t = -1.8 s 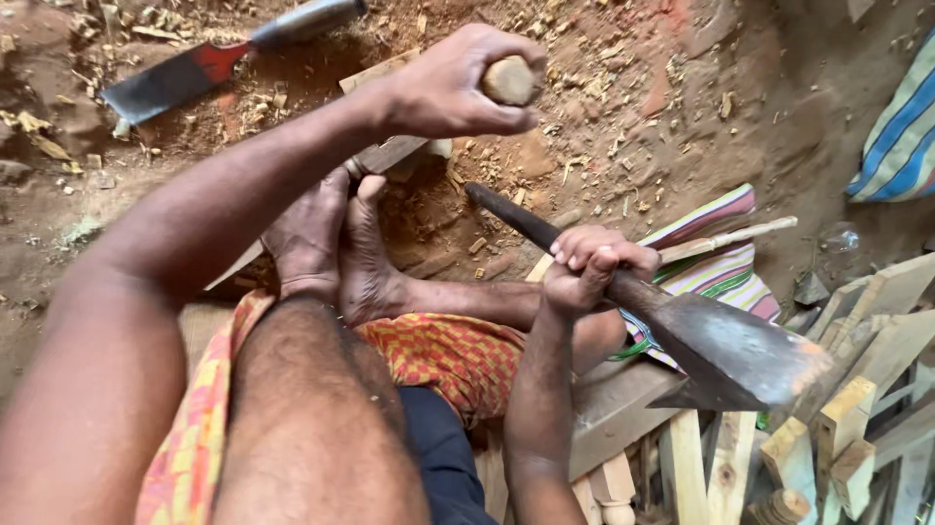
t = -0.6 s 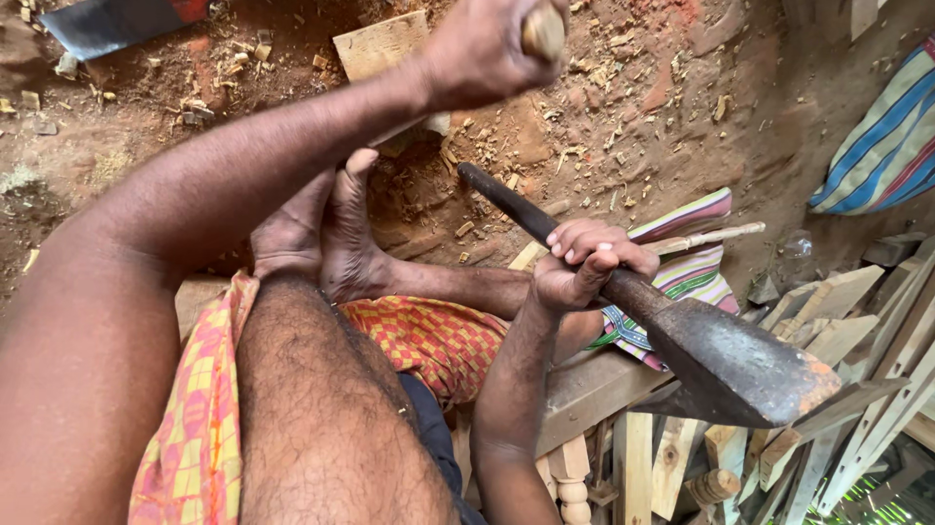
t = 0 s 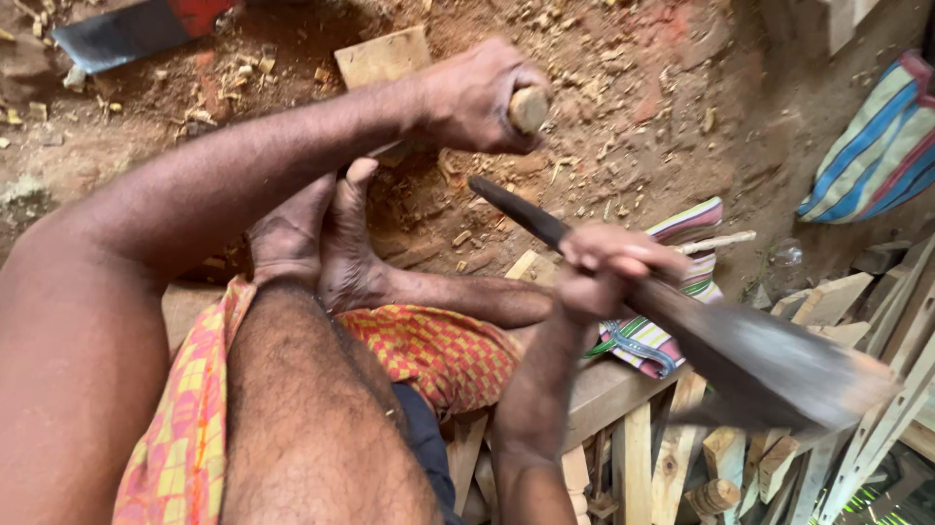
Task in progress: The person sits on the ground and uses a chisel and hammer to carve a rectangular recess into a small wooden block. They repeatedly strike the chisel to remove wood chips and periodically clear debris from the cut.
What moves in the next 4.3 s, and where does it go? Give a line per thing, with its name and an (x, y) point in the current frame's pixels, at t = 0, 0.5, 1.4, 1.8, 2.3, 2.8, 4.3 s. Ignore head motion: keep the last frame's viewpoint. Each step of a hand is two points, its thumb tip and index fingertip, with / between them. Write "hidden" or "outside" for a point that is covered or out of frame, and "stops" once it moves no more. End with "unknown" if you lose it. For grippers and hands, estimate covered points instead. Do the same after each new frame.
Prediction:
wooden-handled chisel: (526, 109) (501, 119) (506, 107) (432, 148) (401, 150) (515, 33) (531, 81)
adze-shaped iron hammer with dark handle: (684, 318) (565, 198) (875, 362) (523, 169) (609, 258) (595, 254) (623, 344)
left hand: (538, 141)/(522, 123) (519, 151)/(510, 130) (503, 145)/(494, 135) (441, 157)/(437, 157) (469, 154)/(463, 148) (509, 43)/(502, 63) (555, 118)/(540, 94)
right hand: (646, 271)/(656, 244) (503, 235)/(532, 216) (706, 261)/(744, 264) (480, 217)/(508, 206) (563, 199)/(574, 195) (565, 210)/(581, 203) (586, 288)/(589, 275)

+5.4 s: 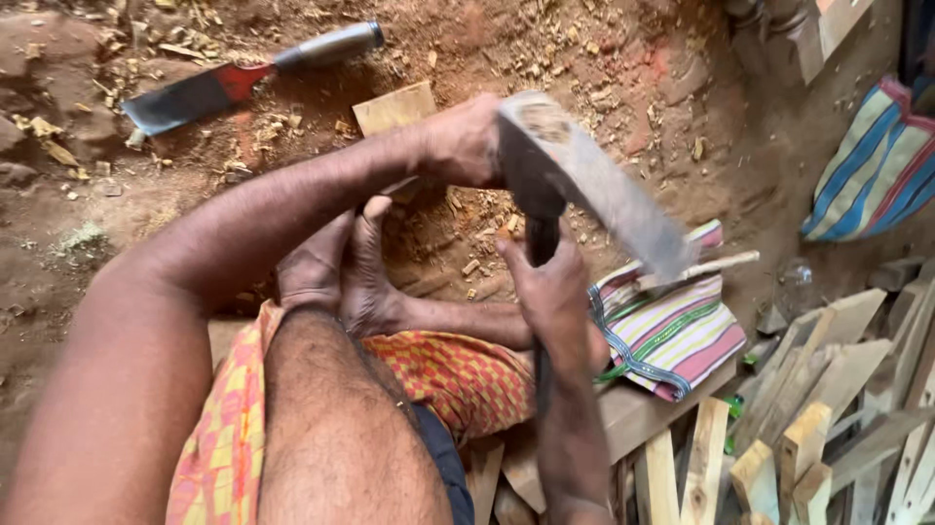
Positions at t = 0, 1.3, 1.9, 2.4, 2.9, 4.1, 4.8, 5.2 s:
wooden-handled chisel: hidden hidden (511, 131) (499, 124) (274, 122) (510, 131) (523, 157) (529, 132)
adze-shaped iron hammer with dark handle: (542, 211) (522, 191) (631, 287) (635, 289) (612, 306) (644, 314) (648, 320) (649, 323)
left hand: (517, 174)/(526, 156) (505, 167)/(518, 157) (502, 137)/(483, 158) (497, 117)/(486, 141) (384, 182)/(384, 135) (535, 166)/(511, 145) (541, 187)/(527, 163) (551, 158)/(527, 139)
right hand: (556, 244)/(591, 227) (486, 222)/(518, 206) (579, 239)/(596, 239) (587, 239)/(593, 239) (573, 261)/(580, 257) (597, 261)/(596, 260) (601, 266)/(602, 268) (602, 270)/(600, 272)

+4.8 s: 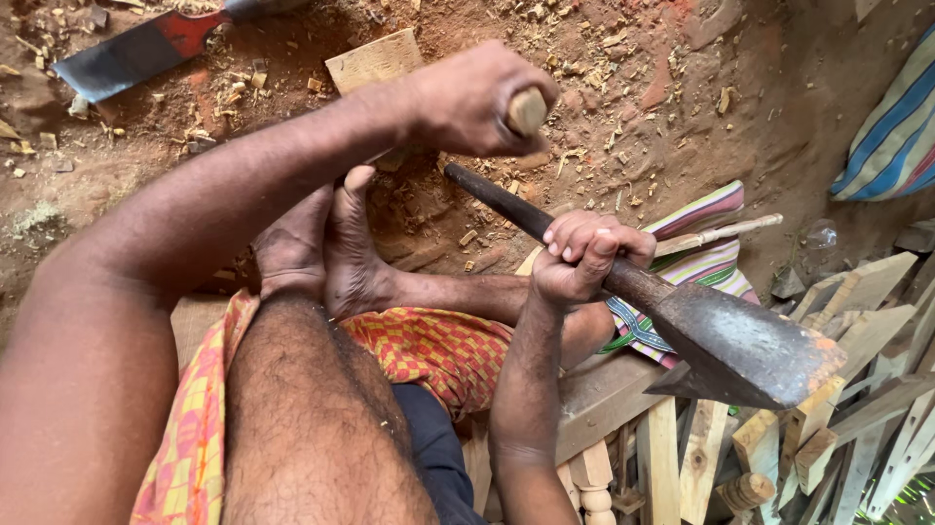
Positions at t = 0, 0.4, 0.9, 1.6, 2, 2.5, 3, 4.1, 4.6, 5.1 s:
wooden-handled chisel: (524, 112) (531, 83) (526, 114) (492, 120) (501, 110) (512, 99) hidden (507, 43) (455, 83) (522, 80)
adze-shaped iron hammer with dark handle: (660, 299) (662, 302) (656, 274) (718, 248) (546, 160) (839, 252) (524, 147) (640, 274) (633, 336) (656, 339)
left hand: (545, 148)/(529, 120) (556, 114)/(530, 91) (542, 135)/(520, 112) (511, 161)/(498, 143) (527, 138)/(533, 116) (514, 134)/(502, 127) (492, 124)/(507, 107) (516, 58)/(526, 46) (497, 130)/(463, 112) (558, 124)/(527, 95)
right hand: (610, 240)/(611, 240) (612, 243)/(609, 244) (614, 224)/(633, 213) (607, 256)/(637, 252) (533, 202)/(561, 195) (614, 191)/(634, 186) (487, 180)/(521, 166) (604, 226)/(605, 219) (603, 290)/(605, 280) (627, 295)/(618, 281)

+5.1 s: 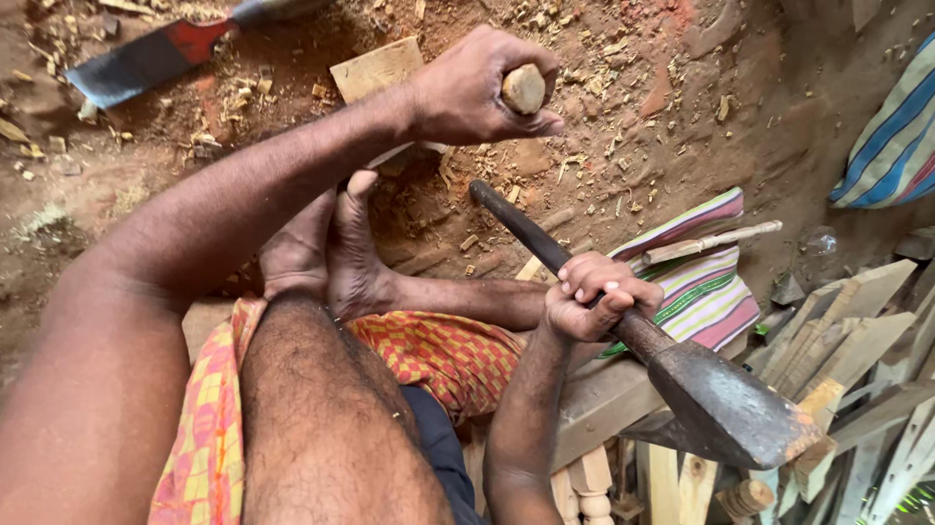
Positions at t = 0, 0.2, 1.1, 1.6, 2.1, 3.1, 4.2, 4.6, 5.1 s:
wooden-handled chisel: (523, 90) (525, 86) (547, 121) (542, 77) (534, 91) (522, 116) (482, 97) (522, 65) (502, 66)
adze-shaped iron hammer with dark handle: (654, 347) (656, 352) (673, 334) (670, 333) (557, 175) (932, 337) (673, 176) (624, 283) (602, 295)
left hand: (558, 133)/(527, 105) (561, 132)/(532, 100) (563, 146)/(550, 126) (557, 120)/(540, 97) (536, 137)/(540, 119) (511, 144)/(510, 138) (514, 101)/(493, 97) (521, 91)/(506, 94) (532, 92)/(522, 80)
right hand: (625, 303)/(617, 289) (624, 306)/(615, 291) (635, 294)/(629, 274) (633, 287)/(636, 268) (537, 206)/(575, 207) (727, 276)/(779, 253) (598, 145)/(622, 144) (591, 241)/(589, 236) (570, 258)/(566, 247)

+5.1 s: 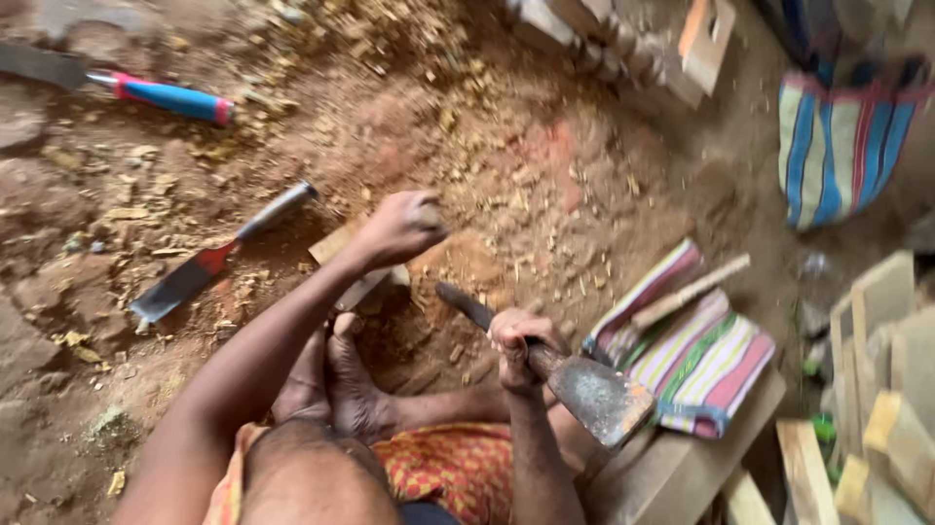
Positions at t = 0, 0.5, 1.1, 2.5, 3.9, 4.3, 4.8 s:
wooden-handled chisel: (427, 217) (437, 233) (450, 227) (460, 237) (460, 237) (453, 244) (382, 313)
adze-shaped iron hammer with dark handle: (555, 369) (561, 391) (578, 401) (718, 334) (612, 272) (568, 279) (585, 277)
left hand: (455, 228)/(447, 221) (459, 257)/(437, 246) (484, 247)/(453, 231) (475, 255)/(465, 245) (465, 260)/(464, 248) (467, 264)/(465, 256) (427, 293)/(428, 278)
right hand: (514, 344)/(513, 336) (512, 352)/(519, 347) (524, 367)/(531, 352) (591, 276)/(611, 266) (513, 286)/(536, 268) (492, 308)/(514, 300) (508, 293)/(532, 280)

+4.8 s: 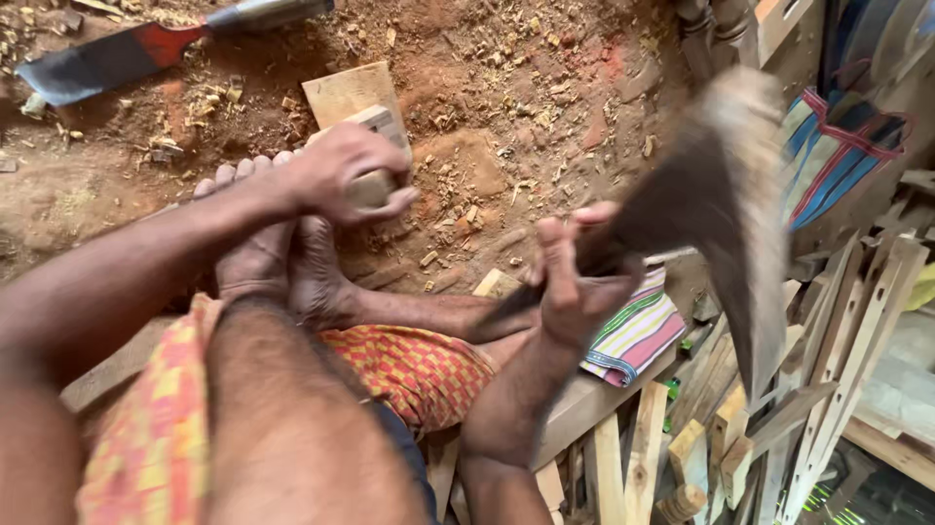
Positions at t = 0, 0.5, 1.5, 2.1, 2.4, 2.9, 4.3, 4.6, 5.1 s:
wooden-handled chisel: (370, 188) (485, 85) (459, 112) (493, 122) (511, 149) (503, 113) (472, 143) (503, 130) (489, 134)
adze-shaped iron hammer with dark handle: (636, 233) (604, 288) (597, 312) (616, 321) (624, 322) (621, 318) (692, 256) (766, 247) (609, 210)
left hand: (430, 184)/(432, 167) (477, 102)/(470, 117) (488, 158)/(455, 125) (524, 162)/(496, 131) (521, 174)/(515, 151) (520, 158)/(513, 127) (482, 173)/(476, 162) (505, 153)/(512, 147) (487, 159)/(497, 151)
right hand: (545, 220)/(575, 216) (562, 236)/(579, 241) (557, 266)/(571, 263) (578, 271)/(582, 269) (585, 273)/(588, 271) (581, 268)/(584, 264) (624, 277)/(628, 264) (637, 231)/(652, 214) (521, 208)/(541, 212)

